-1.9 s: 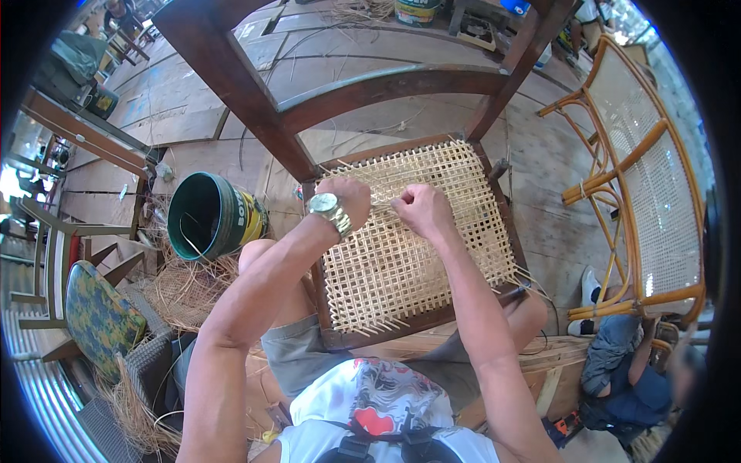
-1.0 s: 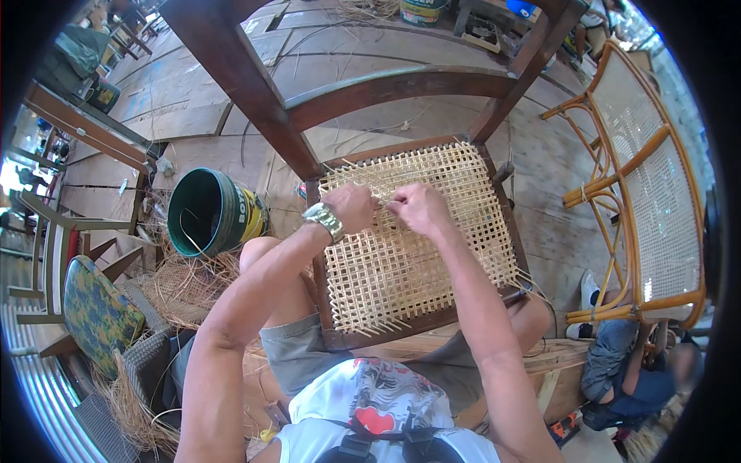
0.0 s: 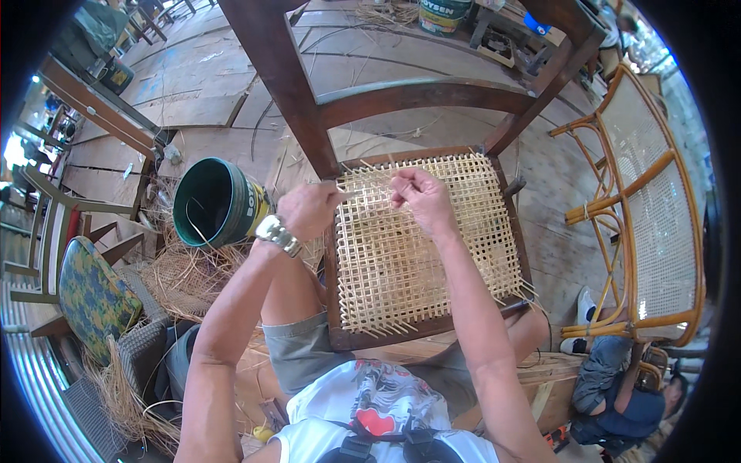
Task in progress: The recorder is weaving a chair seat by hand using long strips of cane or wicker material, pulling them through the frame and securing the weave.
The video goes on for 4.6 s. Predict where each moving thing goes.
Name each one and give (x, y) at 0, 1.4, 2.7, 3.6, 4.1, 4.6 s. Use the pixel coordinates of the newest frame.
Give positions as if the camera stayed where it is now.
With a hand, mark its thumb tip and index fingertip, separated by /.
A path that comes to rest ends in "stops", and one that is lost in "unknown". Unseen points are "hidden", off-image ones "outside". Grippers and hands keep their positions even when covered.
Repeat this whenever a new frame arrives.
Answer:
thin cane strip: (370, 189) (368, 193) (378, 199) (382, 185) (372, 191) (341, 175)
small metal weaving tool: (346, 194) hidden hidden hidden (366, 193) hidden
left hand: (344, 195)/(332, 202) (345, 182)/(329, 187) (373, 194)/(356, 201) (360, 186)/(355, 189) (362, 193)/(353, 194) (328, 174)/(307, 178)
right hand: (392, 183)/(390, 180) (398, 207)/(404, 202) (382, 203)/(391, 202) (393, 188)/(397, 192) (382, 192)/(387, 193) (357, 179)/(358, 178)

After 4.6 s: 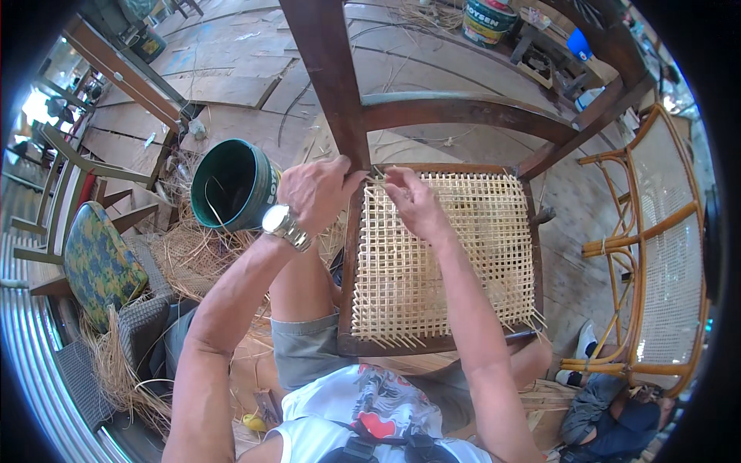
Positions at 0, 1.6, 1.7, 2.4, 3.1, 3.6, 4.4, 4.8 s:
thin cane strip: (375, 178) (386, 190) (394, 184) (387, 191) (380, 179) (393, 179) stops
left hand: (363, 177)/(340, 177) (375, 190)/(372, 190) (379, 192)/(377, 188) (381, 190)/(367, 189) (349, 189)/(342, 189) (369, 183)/(365, 189) (370, 188)/(364, 186) (362, 185)/(360, 186)
right hand: (390, 185)/(391, 184) (392, 192)/(401, 195) (400, 189)/(407, 194) (393, 198)/(401, 196) (388, 171)/(388, 173) (401, 184)/(406, 189) (394, 183)/(400, 184) (406, 183)/(407, 185)

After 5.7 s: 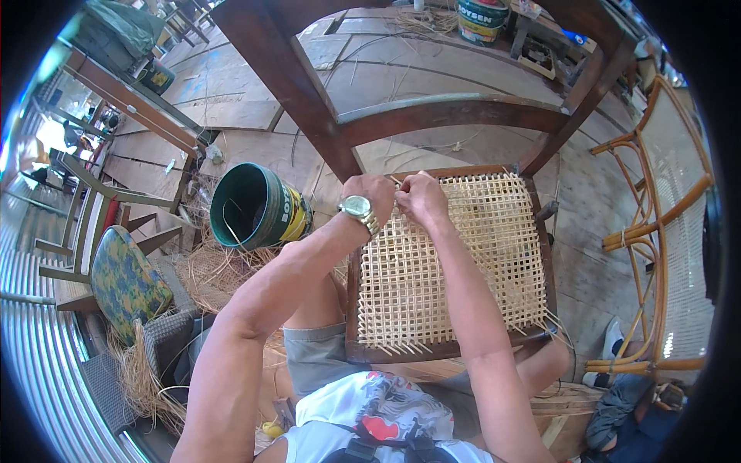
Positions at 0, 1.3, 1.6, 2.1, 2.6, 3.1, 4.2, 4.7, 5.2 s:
thin cane strip: (397, 189) (385, 195) (391, 186) (389, 192) (387, 197) (378, 184) (388, 187) (388, 188) (382, 190)
small metal weaving tool: hidden hidden (331, 202) (363, 196) (382, 193) hidden (368, 198) stops
left hand: (381, 194)/(377, 197) (363, 192)/(348, 202) (356, 197)/(334, 207) (375, 192)/(369, 193) (374, 193)/(376, 190) (343, 188)/(335, 198) (356, 200)/(354, 201) (364, 198)/(359, 200) (357, 203)/(354, 204)
right hand: (400, 194)/(403, 194) (403, 203)/(404, 199) (413, 187)/(413, 184) (393, 188)/(397, 174) (388, 186)/(393, 179) (379, 174)/(382, 168) (392, 185)/(398, 184) (398, 192)/(402, 191) (386, 191)/(392, 190)

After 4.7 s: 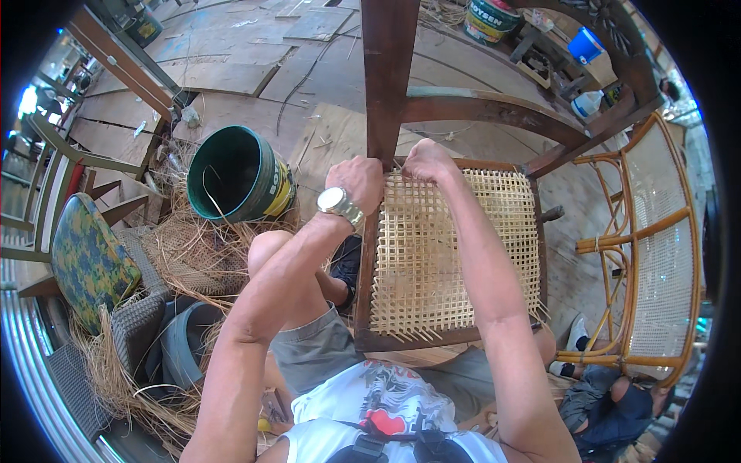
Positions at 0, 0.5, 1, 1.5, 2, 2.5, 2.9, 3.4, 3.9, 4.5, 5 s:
small metal weaving tool: (381, 177) (382, 177) (380, 179) (379, 180) (381, 182) (380, 184) (369, 202) (366, 192) hidden hidden hidden
left hand: (377, 177)/(369, 178) (369, 180)/(362, 181) (369, 180)/(365, 177) (374, 178)/(365, 180) (377, 179)/(370, 179) (376, 182)/(363, 181) (380, 183)/(372, 200) (370, 176)/(364, 190) (368, 170)/(355, 173) (375, 176)/(364, 176) (374, 173)/(362, 176)
right hand: (406, 175)/(410, 174) (398, 171)/(402, 172) (411, 170)/(410, 170) (408, 174)/(411, 172) (405, 172)/(408, 171) (398, 169)/(401, 167) (395, 172)/(396, 167) (397, 172)/(396, 165) (398, 174)/(396, 165) (398, 168)/(399, 165) (399, 173)/(399, 171)

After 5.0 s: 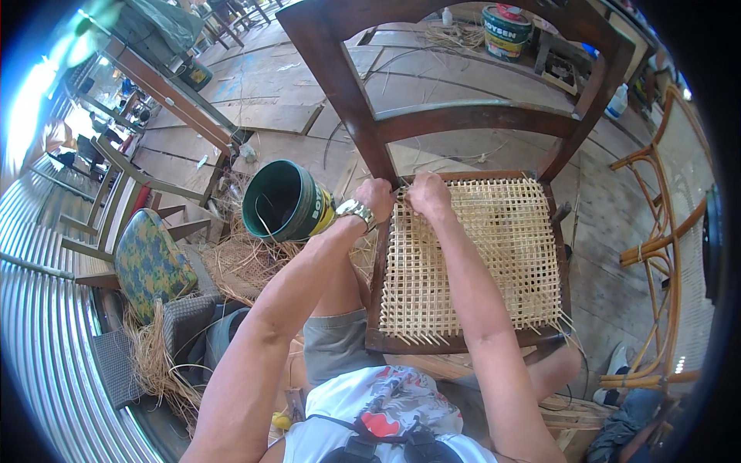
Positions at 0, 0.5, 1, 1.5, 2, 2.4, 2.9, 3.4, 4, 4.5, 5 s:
small metal weaving tool: hidden hidden hidden (398, 190) (394, 192) (390, 193) (399, 196) (391, 195) (383, 223) (375, 201) (377, 202)
left hand: (393, 194)/(385, 197) (393, 194)/(386, 196) (389, 197)/(385, 197) (400, 185)/(388, 194) (372, 189)/(360, 198) (387, 194)/(384, 195) (401, 198)/(393, 195) (395, 195)/(389, 197) (394, 197)/(394, 208) stops

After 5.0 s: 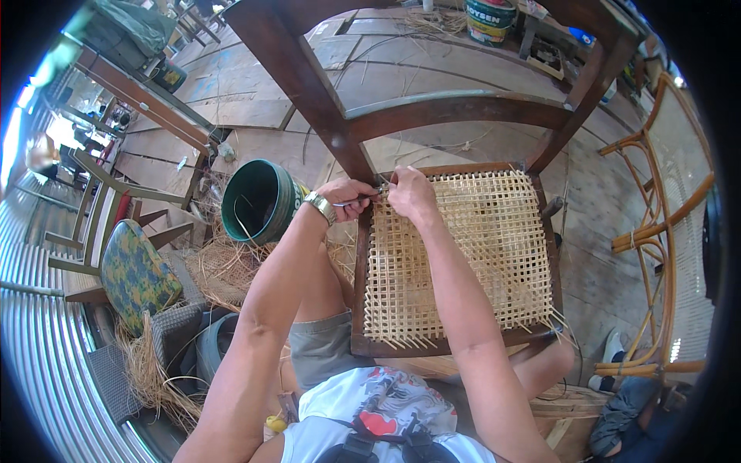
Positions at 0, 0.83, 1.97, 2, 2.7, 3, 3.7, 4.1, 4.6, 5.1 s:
small metal weaving tool: (357, 200) (370, 215) (367, 222) (367, 222) (367, 221) (368, 224) (371, 194) (378, 196) (375, 189) (373, 196)

